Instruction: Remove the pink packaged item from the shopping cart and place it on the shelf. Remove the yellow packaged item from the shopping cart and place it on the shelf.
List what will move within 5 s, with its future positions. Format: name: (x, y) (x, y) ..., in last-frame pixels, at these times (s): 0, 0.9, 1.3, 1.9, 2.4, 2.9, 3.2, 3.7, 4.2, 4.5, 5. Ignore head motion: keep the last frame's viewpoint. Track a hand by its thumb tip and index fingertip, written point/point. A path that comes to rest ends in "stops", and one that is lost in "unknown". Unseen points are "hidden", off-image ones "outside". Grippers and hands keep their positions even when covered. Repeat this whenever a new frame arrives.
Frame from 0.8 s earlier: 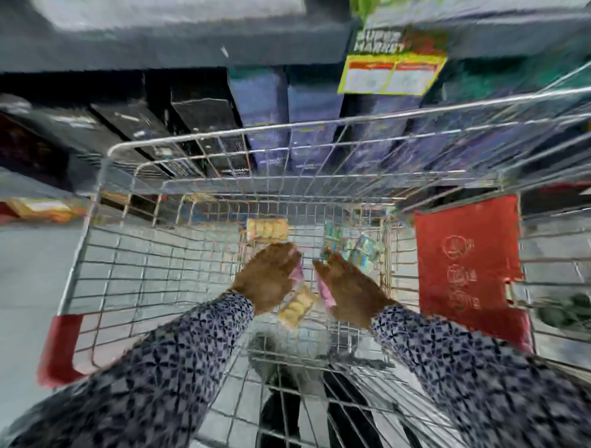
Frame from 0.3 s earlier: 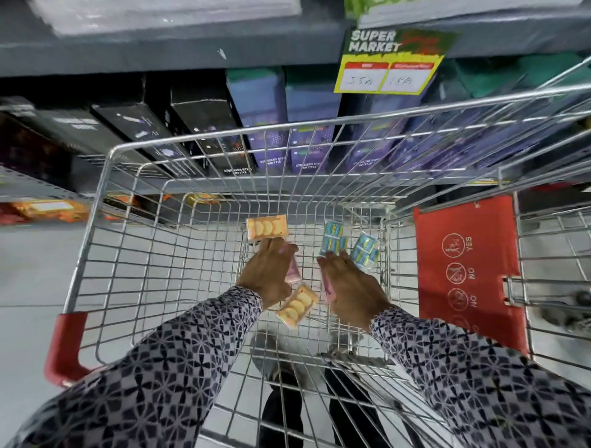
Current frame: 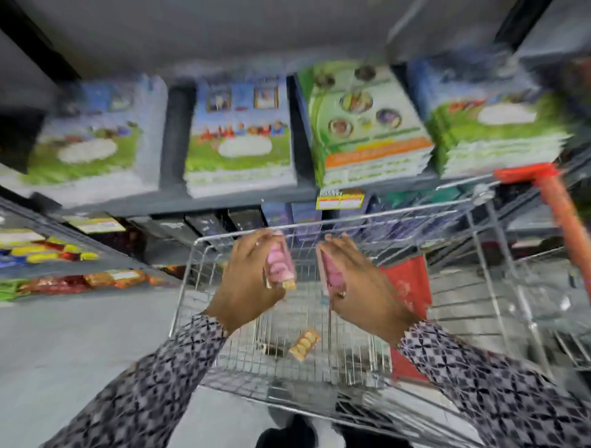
pink packet: (280, 262) outside outside outside hidden hidden hidden hidden hidden outside outside
pink packet: (331, 270) outside outside outside hidden hidden hidden hidden hidden outside outside
yellow packet: (283, 277) (283, 277) (283, 277) (283, 277) (283, 277) (283, 277) (283, 280) (288, 279) (260, 264) outside outside
yellow packet: (305, 344) (305, 344) (305, 344) (305, 344) (305, 344) (302, 338) (307, 322) (310, 317) (316, 270) (288, 32) outside
left hand: (285, 285)/(280, 238) outside outside outside (267, 213)/(249, 158) (284, 306)/(286, 280) (286, 313)/(282, 285) (274, 300)/(295, 280) (276, 294)/(268, 254) (159, 82)/outside outside
right hand: (337, 290)/(322, 237) outside outside outside (306, 209)/(331, 145) (298, 347)/(311, 315) (312, 333)/(310, 304) (314, 333)/(314, 300) (327, 299)/(317, 242) (296, 98)/outside outside

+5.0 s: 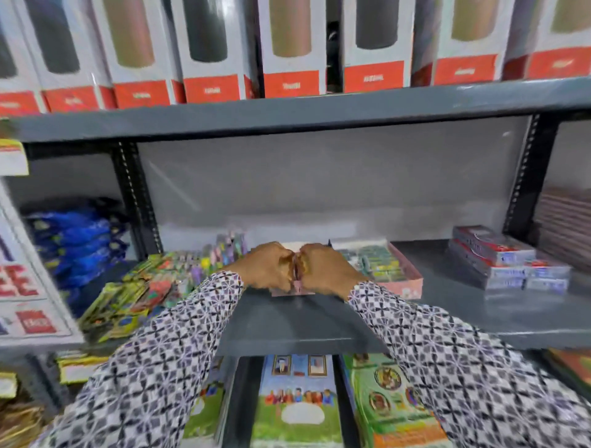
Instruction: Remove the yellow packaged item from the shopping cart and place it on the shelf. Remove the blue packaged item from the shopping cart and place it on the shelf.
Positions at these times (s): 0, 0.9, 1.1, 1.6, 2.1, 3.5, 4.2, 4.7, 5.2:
yellow packet: (291, 268) (284, 258) stops
blue-green packet: outside outside outside outside outside (370, 374) (364, 262) (369, 263) (362, 264)
blue-green packet: outside outside outside outside outside (412, 400) (390, 274) (386, 267) (378, 267)
left hand: (290, 292)/(287, 274) (289, 287)/(285, 255) (324, 431)/(316, 380) outside outside (367, 383)/(348, 341) (369, 259)/(345, 262) (369, 266)/(362, 256) (355, 273)/(351, 251)
right hand: (300, 279)/(305, 272) (316, 303)/(322, 261) (370, 416)/(378, 363) outside outside (427, 409)/(421, 362) (400, 278)/(386, 275) (387, 266)/(378, 261) (376, 268)/(369, 254)

